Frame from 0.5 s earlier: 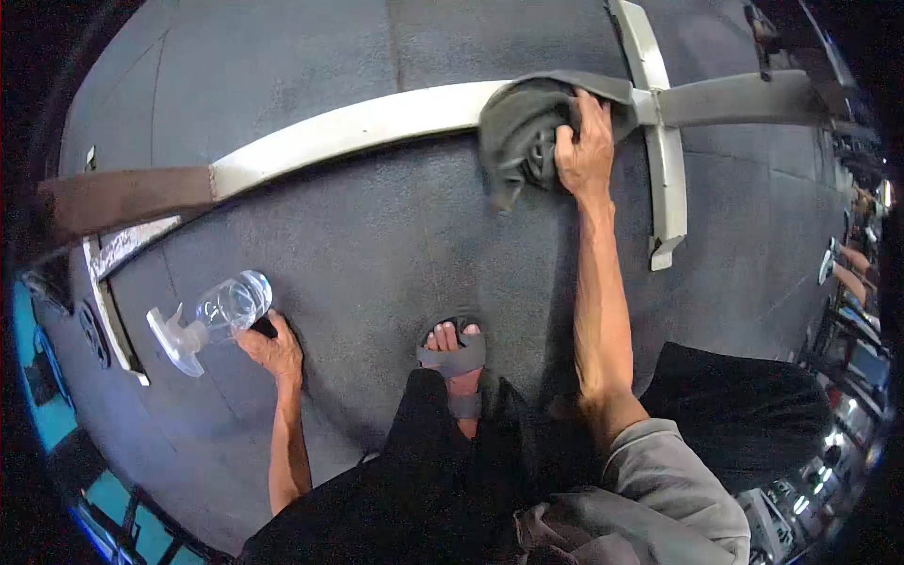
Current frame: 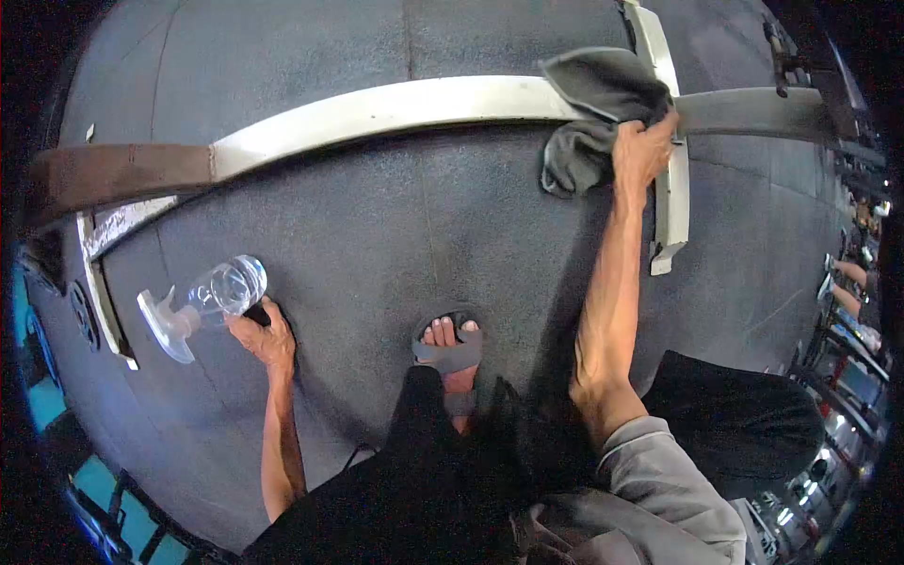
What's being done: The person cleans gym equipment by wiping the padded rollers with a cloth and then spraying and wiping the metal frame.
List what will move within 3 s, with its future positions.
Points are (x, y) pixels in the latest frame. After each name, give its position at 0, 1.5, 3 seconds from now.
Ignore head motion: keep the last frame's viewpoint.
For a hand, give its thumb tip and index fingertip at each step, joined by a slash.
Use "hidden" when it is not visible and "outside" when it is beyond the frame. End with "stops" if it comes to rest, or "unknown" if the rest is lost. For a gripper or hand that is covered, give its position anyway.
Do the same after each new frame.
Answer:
dark gray cleaning cloth: (600, 113) (333, 127) (583, 109)
right hand: (637, 122)/(660, 101) (267, 144)/(258, 127) (576, 119)/(573, 89)

